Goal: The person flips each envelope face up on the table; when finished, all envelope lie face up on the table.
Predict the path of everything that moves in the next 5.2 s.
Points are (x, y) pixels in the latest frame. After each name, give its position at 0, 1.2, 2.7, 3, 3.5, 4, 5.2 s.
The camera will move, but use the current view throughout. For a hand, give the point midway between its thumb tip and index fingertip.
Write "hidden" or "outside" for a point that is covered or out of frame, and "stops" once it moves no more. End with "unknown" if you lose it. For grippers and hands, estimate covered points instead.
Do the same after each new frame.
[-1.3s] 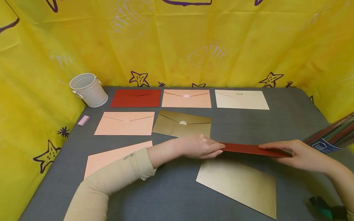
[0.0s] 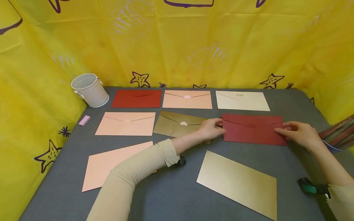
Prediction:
pink envelope: (118, 163) (118, 163) (120, 164) (120, 164) (122, 163) (119, 158) (110, 161)
left hand: (223, 126) (201, 146) (130, 164) (105, 170) (98, 173) (88, 171) (87, 145)
right hand: (280, 129) (255, 131) (174, 155) (155, 162) (145, 164) (143, 162) (140, 150)

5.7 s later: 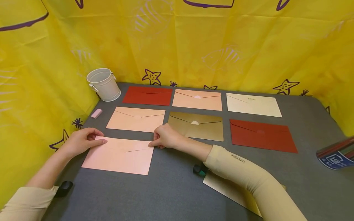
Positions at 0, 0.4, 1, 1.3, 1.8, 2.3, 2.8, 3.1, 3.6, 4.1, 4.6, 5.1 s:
shiny gold envelope: (240, 191) (240, 191) (240, 191) (240, 191) (246, 185) (235, 178) (232, 178) (225, 177) (216, 166) (205, 142) (199, 160) (196, 161)
left hand: (101, 140) (101, 141) (117, 135) (153, 138) (203, 168) (201, 175) (199, 175) (193, 176) (189, 169) (174, 142) (167, 144) (166, 145)
right hand: (150, 147) (151, 146) (164, 140) (184, 144) (221, 164) (216, 175) (216, 179) (220, 182) (223, 174) (225, 152) (222, 154) (220, 154)

